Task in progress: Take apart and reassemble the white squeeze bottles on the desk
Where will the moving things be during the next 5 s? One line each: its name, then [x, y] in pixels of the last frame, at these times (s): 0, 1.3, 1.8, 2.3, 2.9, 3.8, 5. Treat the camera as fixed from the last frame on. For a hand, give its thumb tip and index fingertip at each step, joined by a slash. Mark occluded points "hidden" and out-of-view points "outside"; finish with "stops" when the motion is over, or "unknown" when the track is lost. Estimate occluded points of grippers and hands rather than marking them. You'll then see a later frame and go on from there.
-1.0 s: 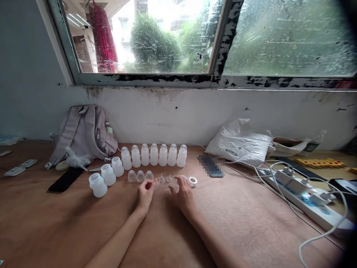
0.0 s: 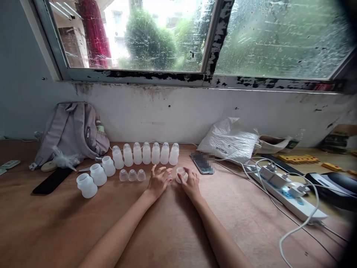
white squeeze bottle with clear cap: [118, 157] [118, 157] [118, 157] [118, 157] [118, 157] [118, 157] [127, 153]
white bottle collar ring: [181, 173] [173, 175] stops
left hand: [171, 179]/[173, 170] [139, 175]/[142, 169] [156, 179]/[154, 175] [151, 178]/[150, 175] [155, 178]/[151, 170] [151, 180]/[148, 171] [119, 149]/[112, 144]
right hand: [180, 174]/[182, 169] [176, 175]/[175, 172] [177, 177]/[176, 169] [173, 178]/[173, 171] [171, 178]/[172, 171] [170, 183]/[172, 173] [175, 175]/[171, 170]

